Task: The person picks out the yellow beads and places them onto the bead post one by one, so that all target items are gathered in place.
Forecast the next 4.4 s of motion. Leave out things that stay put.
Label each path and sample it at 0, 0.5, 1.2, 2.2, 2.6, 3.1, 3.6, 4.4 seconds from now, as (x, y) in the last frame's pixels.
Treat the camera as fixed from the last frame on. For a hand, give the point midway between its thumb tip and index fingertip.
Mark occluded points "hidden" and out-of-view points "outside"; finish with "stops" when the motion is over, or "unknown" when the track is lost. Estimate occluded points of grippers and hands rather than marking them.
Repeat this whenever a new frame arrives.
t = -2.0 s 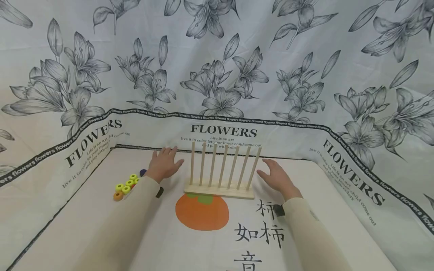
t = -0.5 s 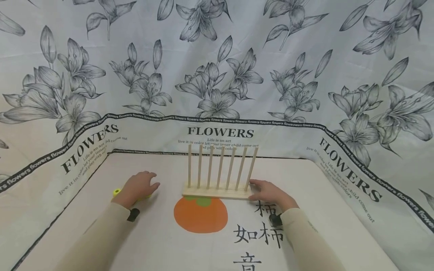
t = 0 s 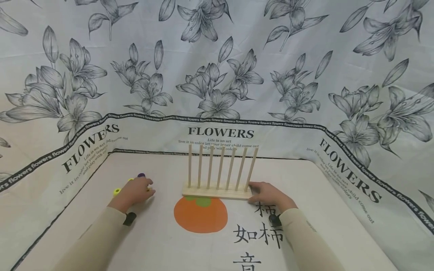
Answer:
yellow bead: hidden (149, 191) (150, 194) (159, 185) (167, 179) (176, 173) (188, 163) (210, 154)
left hand: (161, 187) (160, 192) (158, 193) (169, 187) (176, 179) (186, 173) (197, 165) (219, 156)

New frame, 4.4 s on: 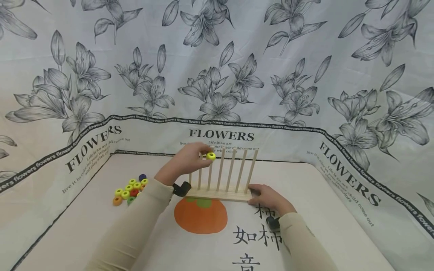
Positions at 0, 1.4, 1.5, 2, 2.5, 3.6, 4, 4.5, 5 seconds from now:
yellow bead: (211, 156) (243, 145) (244, 146) (255, 146) (258, 147) (246, 191) stops
left hand: (220, 157) (250, 146) (252, 146) (263, 146) (266, 148) (260, 150) (248, 149) (230, 149) (206, 155)

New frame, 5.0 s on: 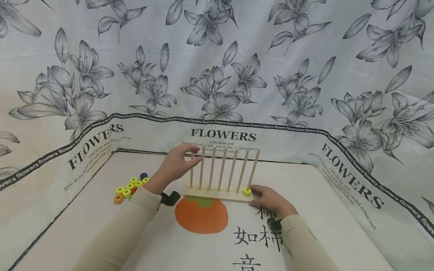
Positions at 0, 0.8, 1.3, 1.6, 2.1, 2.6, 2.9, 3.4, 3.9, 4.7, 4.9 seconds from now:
yellow bead: (142, 196) (142, 196) (142, 196) (142, 196) (142, 196) (143, 195) (143, 194) (143, 193) (143, 194) (147, 191) (150, 189)
left hand: (208, 154) (184, 162) (173, 168) (168, 173) (162, 180) (158, 185) (155, 190) (153, 193) (152, 194) (157, 191) (159, 190)

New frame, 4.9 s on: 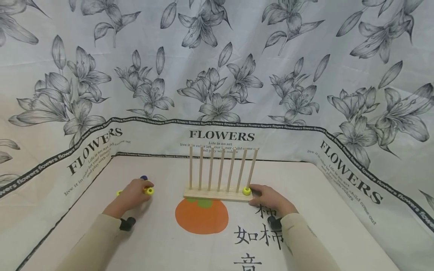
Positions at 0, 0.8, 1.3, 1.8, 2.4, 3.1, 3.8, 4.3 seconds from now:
yellow bead: (149, 191) (162, 187) (169, 187) (181, 183) (195, 178) (208, 171) (220, 161) (228, 156)
left hand: (159, 192) (172, 187) (179, 187) (191, 185) (205, 180) (218, 173) (229, 162) (237, 157)

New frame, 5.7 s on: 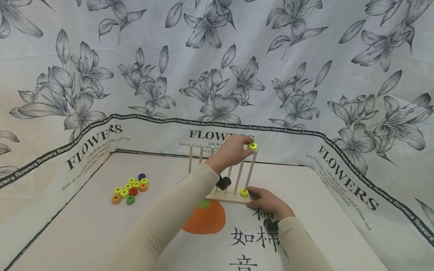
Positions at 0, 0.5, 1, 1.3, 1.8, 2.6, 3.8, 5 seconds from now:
yellow bead: (252, 147) (255, 147) (257, 148) (256, 151) (256, 152) (245, 189) stops
left hand: (261, 147) (264, 148) (265, 149) (265, 151) (264, 153) (263, 151) (241, 148) (204, 149)

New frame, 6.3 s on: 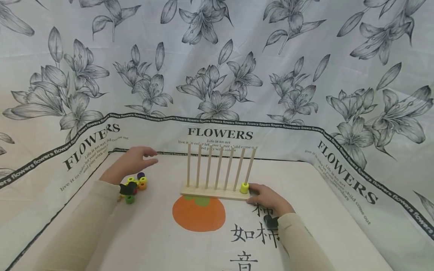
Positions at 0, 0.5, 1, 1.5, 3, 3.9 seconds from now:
yellow bead: (136, 182) (136, 182) (136, 182) hidden (138, 182) (143, 173)
left hand: (166, 158) (157, 167) (153, 173) (149, 178) (145, 187) (153, 173)

